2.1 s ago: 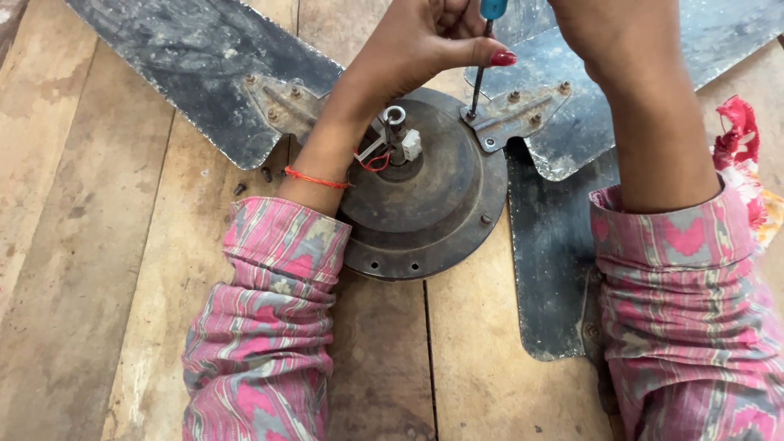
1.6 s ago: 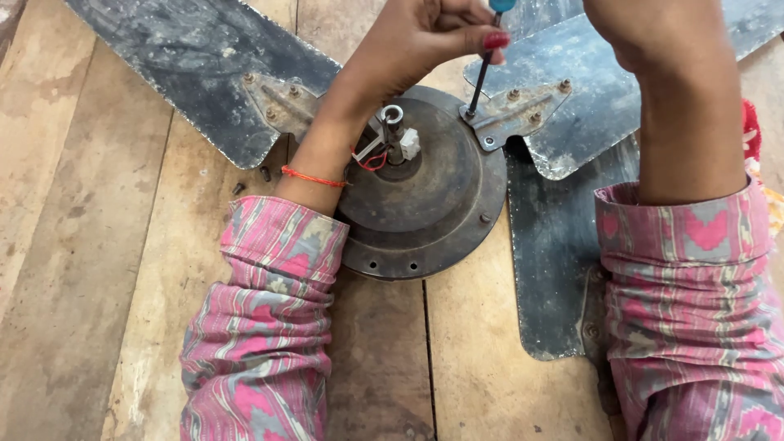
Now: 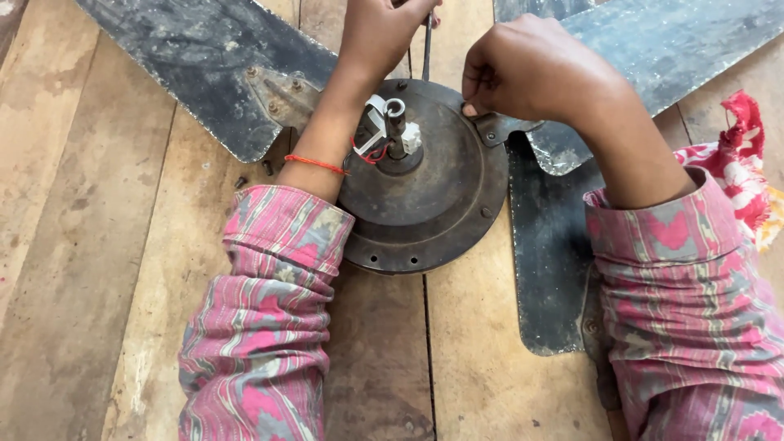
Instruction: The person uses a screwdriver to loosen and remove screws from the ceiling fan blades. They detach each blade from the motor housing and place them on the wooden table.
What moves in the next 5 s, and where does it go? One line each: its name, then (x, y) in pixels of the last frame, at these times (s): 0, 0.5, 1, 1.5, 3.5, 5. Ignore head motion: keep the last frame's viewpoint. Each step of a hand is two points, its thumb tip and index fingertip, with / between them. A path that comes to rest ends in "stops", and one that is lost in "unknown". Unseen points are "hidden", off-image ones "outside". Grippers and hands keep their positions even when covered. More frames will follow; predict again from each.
blue-handled screwdriver: (429, 31) (426, 28) (342, 48) (275, 137) (167, 112) (192, 121)
dark metal fan blade with bracket: (668, 49) (668, 49) (668, 49) (668, 49) (569, 98) (564, 141)
left hand: outside/(431, 5) outside (327, 20)/(319, 52) (288, 160)/(281, 173) (197, 135)/(192, 144) (218, 149)/(210, 157)
right hand: (476, 104)/(482, 93) (476, 110)/(475, 88) (476, 104)/(489, 92) (482, 106)/(490, 92) (555, 90)/(597, 59) (650, 174)/(648, 106)

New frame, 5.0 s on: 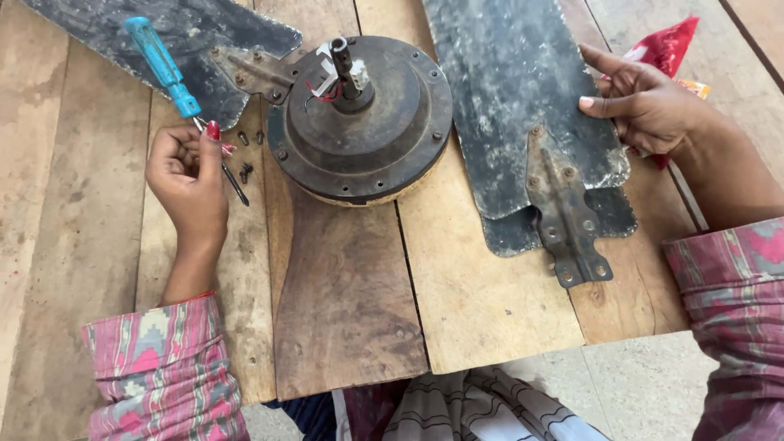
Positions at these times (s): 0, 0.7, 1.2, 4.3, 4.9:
blue-handled screwdriver: (187, 108) (209, 107) (234, 103) (322, 67) (290, 84)
dark metal fan blade with bracket: (514, 92) (489, 85) stops
dark metal fan blade with bracket: (172, 25) (172, 25) (172, 25) (13, 150) (33, 180)
left hand: (213, 130)/(207, 140) (229, 130)/(224, 140) (248, 128)/(244, 133) (244, 77)/(211, 60) (259, 99)/(219, 92)
right hand: (587, 102)/(578, 48) (558, 137)/(572, 65) (325, 107)/(335, 61) outside/(339, 21) (273, 11)/(307, 54)

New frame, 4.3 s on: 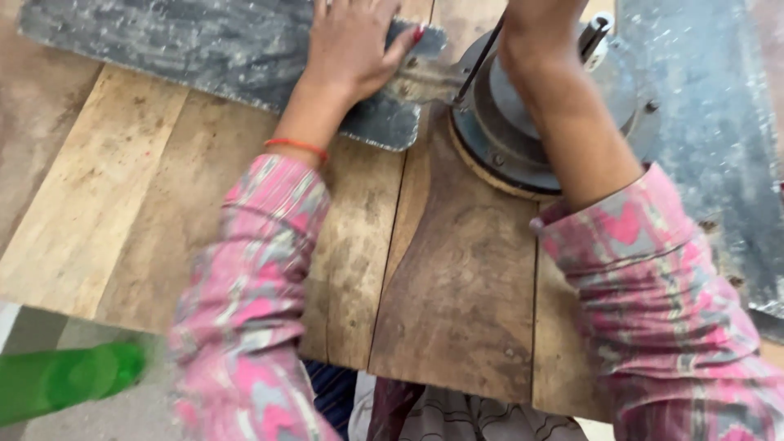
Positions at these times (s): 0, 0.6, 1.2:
blue-handled screwdriver: (490, 43) (474, 54) (438, 41)
dark metal fan blade with bracket: (220, 49) (212, 82) (213, 88)
left hand: (422, 34)/(396, 7) (416, 59)/(378, 41) (409, 67)/(380, 47)
right hand: outside outside/(505, 28) outside/(435, 26)

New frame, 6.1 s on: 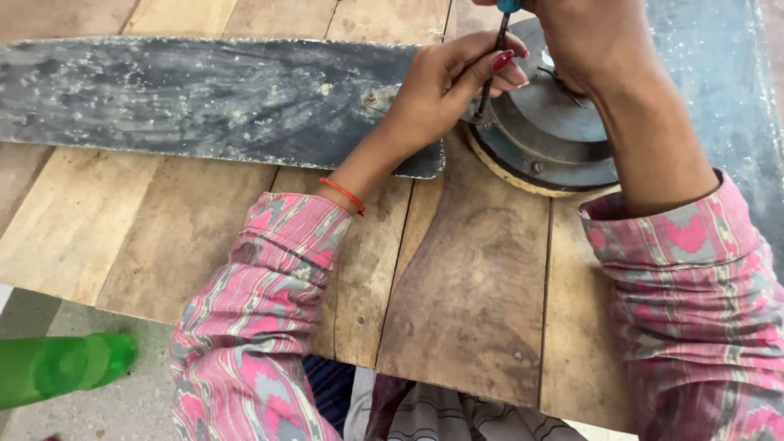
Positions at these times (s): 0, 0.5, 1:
blue-handled screwdriver: (505, 22) (499, 46) (494, 65)
dark metal fan blade with bracket: (208, 100) (216, 98) (208, 125)
left hand: (504, 53)/(524, 47) (445, 103)/(397, 34) (442, 92)/(382, 22)

